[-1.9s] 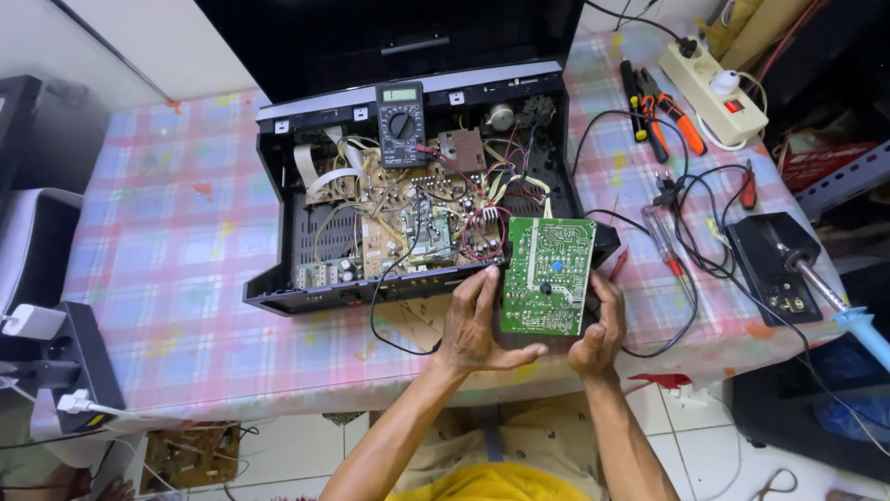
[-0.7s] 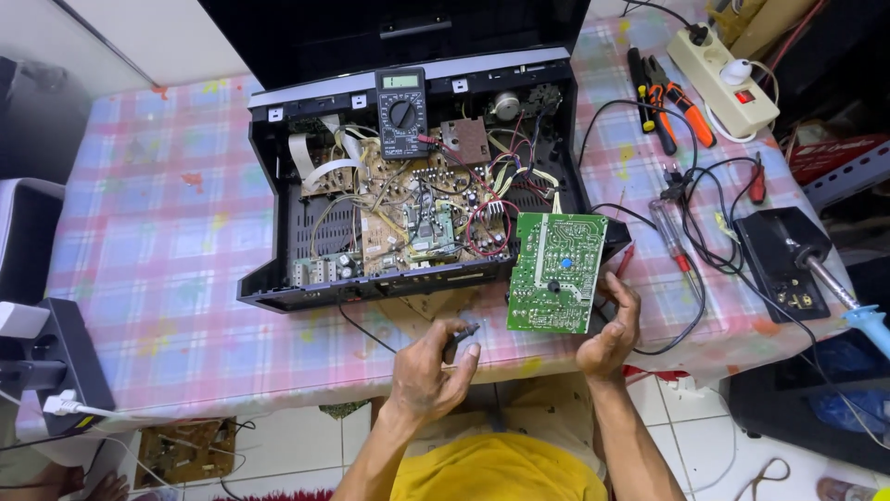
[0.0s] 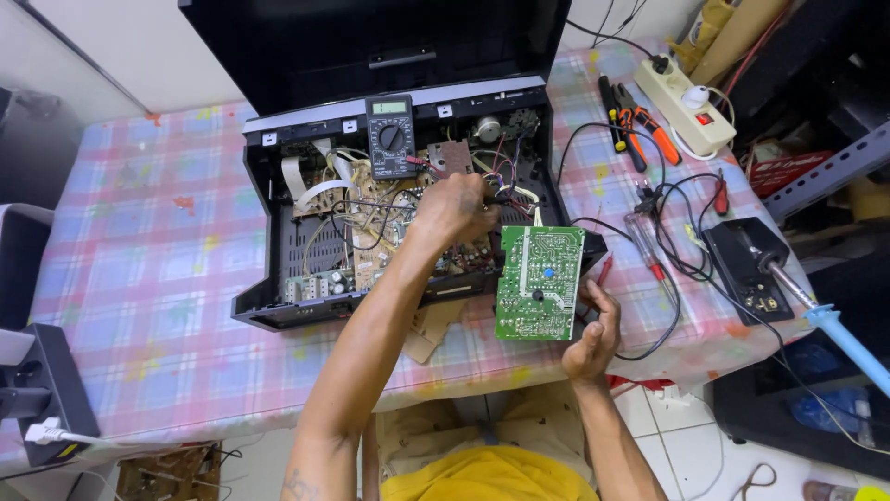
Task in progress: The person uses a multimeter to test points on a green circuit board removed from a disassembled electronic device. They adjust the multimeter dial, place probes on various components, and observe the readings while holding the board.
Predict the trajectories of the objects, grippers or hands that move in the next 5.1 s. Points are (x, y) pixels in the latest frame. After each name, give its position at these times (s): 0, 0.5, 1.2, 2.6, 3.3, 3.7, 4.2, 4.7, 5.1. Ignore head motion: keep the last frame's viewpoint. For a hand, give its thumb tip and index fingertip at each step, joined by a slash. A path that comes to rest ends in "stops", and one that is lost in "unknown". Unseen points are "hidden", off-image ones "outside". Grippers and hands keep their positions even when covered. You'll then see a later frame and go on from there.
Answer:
black test probe with lead: (492, 199) (492, 205) (477, 222) (258, 136) (372, 123) (382, 117) (363, 118) (529, 381) (479, 361)
red test probe with lead: (605, 270) (605, 270) (605, 270) hidden (473, 362) (500, 373) (581, 364) (552, 397) (464, 377)
left hand: (489, 215)/(489, 212) (491, 227)/(491, 221) (483, 242)/(468, 245) (292, 155)/(301, 162) (414, 144)/(378, 127) (429, 149)/(372, 118) (403, 125)/(318, 88) (526, 412)/(549, 336) (496, 361)/(491, 366)
right hand: (604, 326)/(593, 282) (607, 327)/(592, 282) (512, 355)/(591, 282) (482, 385)/(553, 328) (456, 363)/(441, 334) (480, 378)/(480, 344) (504, 401)/(511, 375) (523, 480)/(545, 490) outside/(565, 421)

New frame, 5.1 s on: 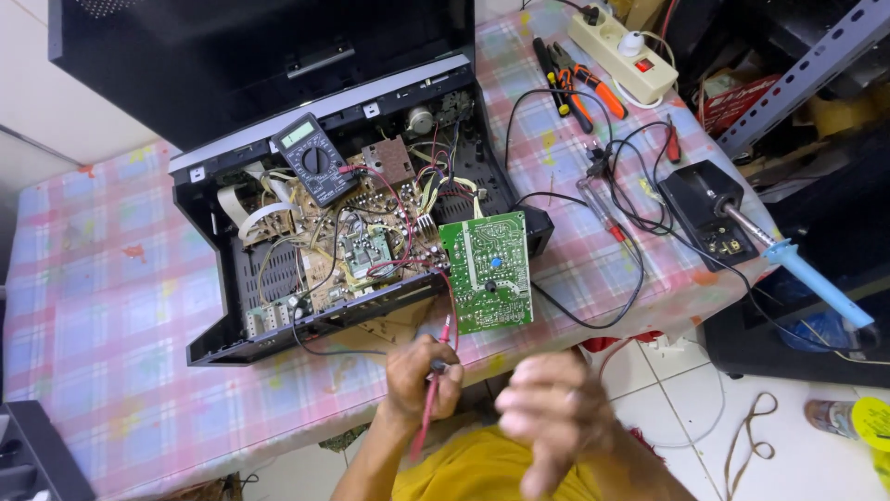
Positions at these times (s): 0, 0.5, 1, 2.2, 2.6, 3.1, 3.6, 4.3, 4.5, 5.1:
black test probe with lead: (437, 366) (422, 356) (451, 370) (480, 356) (473, 357) (470, 353) (485, 357) stops
red test probe with lead: (434, 380) (419, 366) (454, 370) (525, 374) (534, 372) (541, 369) (560, 374) stops
left hand: (453, 363)/(450, 369) (430, 357)/(441, 347) (454, 379)/(483, 340) (519, 407)/(467, 324) (476, 367)/(483, 357) (474, 363)/(481, 341) (429, 291)/(416, 277) (317, 143)/(308, 159) (314, 140)/(314, 159) (316, 146)/(318, 163)
right hand: outside/(512, 422) (587, 242)/(595, 248) (569, 294)/(576, 289) (523, 392)/(530, 358) (518, 368)/(521, 351) (523, 364)/(525, 352) (544, 366)/(543, 358) stops

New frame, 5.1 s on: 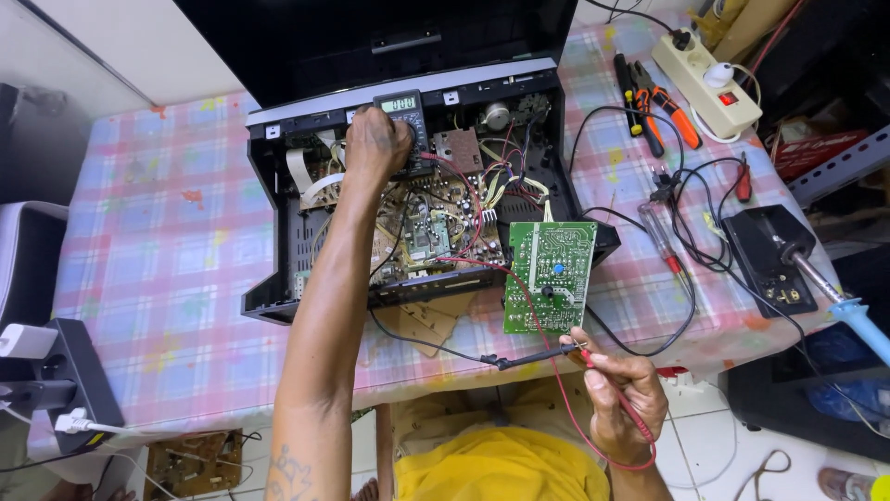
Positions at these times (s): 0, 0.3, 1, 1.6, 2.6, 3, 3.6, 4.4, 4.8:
black test probe with lead: (535, 356) (537, 358) (519, 354) (503, 297) stops
red test probe with lead: (610, 384) (613, 387) (584, 359) (606, 330) (580, 315) stops
left hand: (392, 126)/(393, 143) (394, 115)/(387, 143) (519, 337)/(540, 323) (528, 291)/(531, 271) stops
right hand: (595, 376)/(596, 366) (597, 376)/(599, 368) (563, 342)/(562, 333) (562, 304)/(573, 303) (555, 302)/(557, 295) stops

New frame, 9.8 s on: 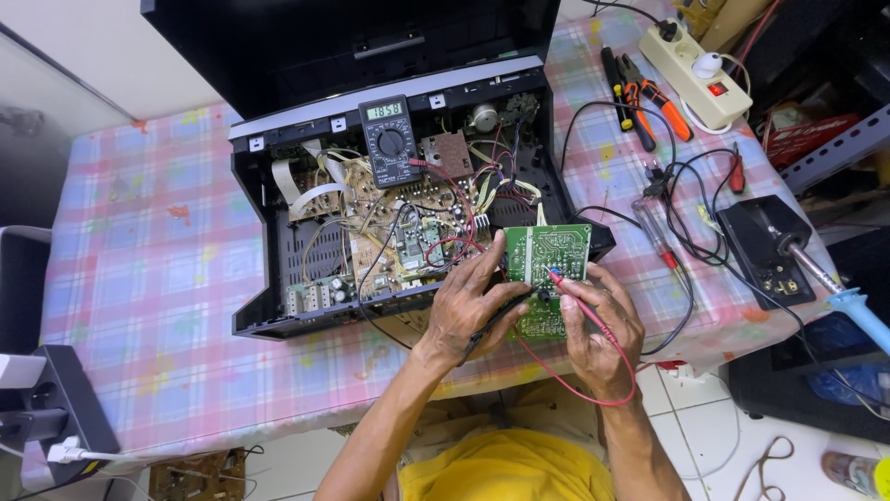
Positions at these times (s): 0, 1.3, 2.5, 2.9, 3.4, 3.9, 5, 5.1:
red test probe with lead: (581, 305) (586, 307) (593, 319) (593, 317) (593, 317) (592, 317) (600, 310) (599, 307)

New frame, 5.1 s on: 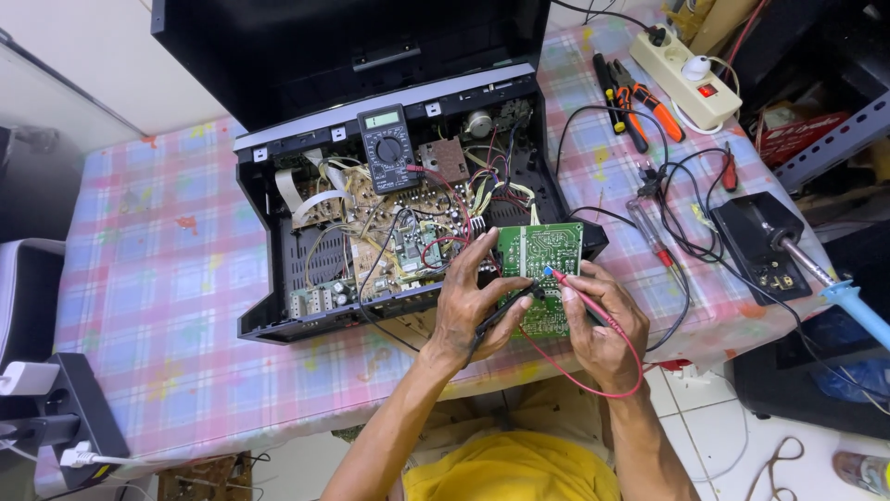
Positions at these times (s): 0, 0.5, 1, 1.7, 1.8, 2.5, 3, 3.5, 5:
left hand: (528, 297)/(529, 282) (528, 296)/(531, 280) (528, 297)/(530, 281) (529, 298)/(530, 282) (529, 298)/(530, 281) (533, 297)/(534, 283) (531, 297)/(535, 281) (531, 295)/(536, 281) (537, 281)/(539, 268)

